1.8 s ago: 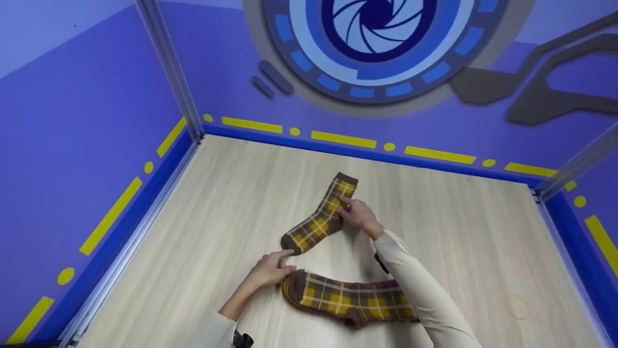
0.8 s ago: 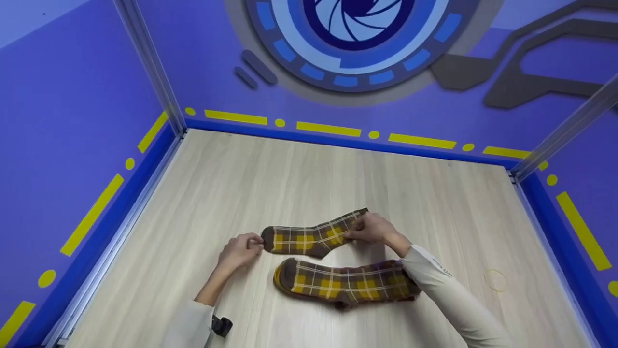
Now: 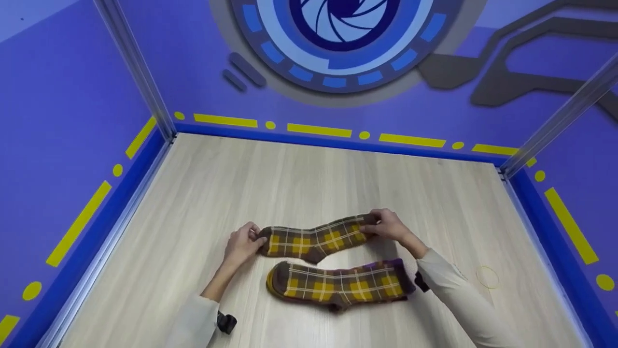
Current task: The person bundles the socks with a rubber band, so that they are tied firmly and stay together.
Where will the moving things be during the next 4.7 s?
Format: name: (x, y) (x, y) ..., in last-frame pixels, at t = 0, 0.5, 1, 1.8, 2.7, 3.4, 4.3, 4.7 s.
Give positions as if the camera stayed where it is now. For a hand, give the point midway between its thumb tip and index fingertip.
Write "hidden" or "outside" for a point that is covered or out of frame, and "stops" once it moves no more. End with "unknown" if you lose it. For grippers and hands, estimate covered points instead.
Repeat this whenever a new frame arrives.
brown and yellow plaid sock: (317, 242) (341, 258) (339, 285) (333, 256) stops
stack of plaid socks: (338, 286) (338, 286) (338, 286) (335, 265) (338, 262) stops
yellow rubber band: (487, 277) (487, 277) (487, 277) (487, 277) (482, 276) (470, 276) (461, 257) (444, 243)
left hand: (267, 241) (284, 245) (290, 277) (288, 249) (359, 247) (378, 261) stops
right hand: (368, 229) (400, 251) (399, 280) (394, 249) (486, 283) (473, 278) (463, 252) (448, 237)

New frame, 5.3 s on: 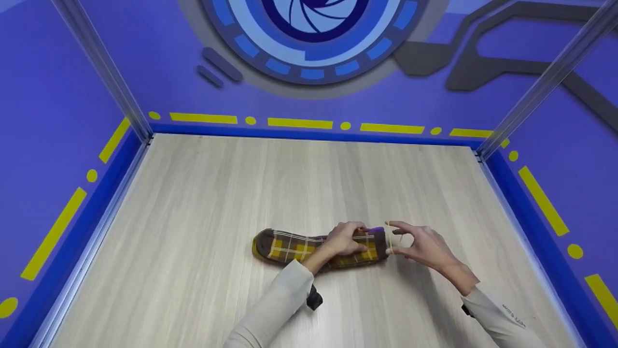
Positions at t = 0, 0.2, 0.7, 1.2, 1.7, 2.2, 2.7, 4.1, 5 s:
brown and yellow plaid sock: (319, 246) (318, 246) (318, 246) (320, 248) (323, 252) (327, 256) (326, 256) (330, 249) (326, 208)
stack of plaid socks: (320, 249) (319, 250) (320, 250) (322, 250) (323, 255) (327, 259) (326, 259) (331, 255) (326, 217)
yellow rubber band: (390, 238) (384, 239) (375, 237) (376, 243) (370, 245) (366, 251) (366, 249) (369, 244) (359, 202)
left hand: (370, 244) (372, 245) (371, 241) (378, 246) (370, 247) (367, 245) (366, 249) (287, 245) (293, 201)
right hand: (390, 240) (383, 240) (374, 241) (374, 244) (377, 242) (373, 257) (374, 250) (390, 242) (368, 199)

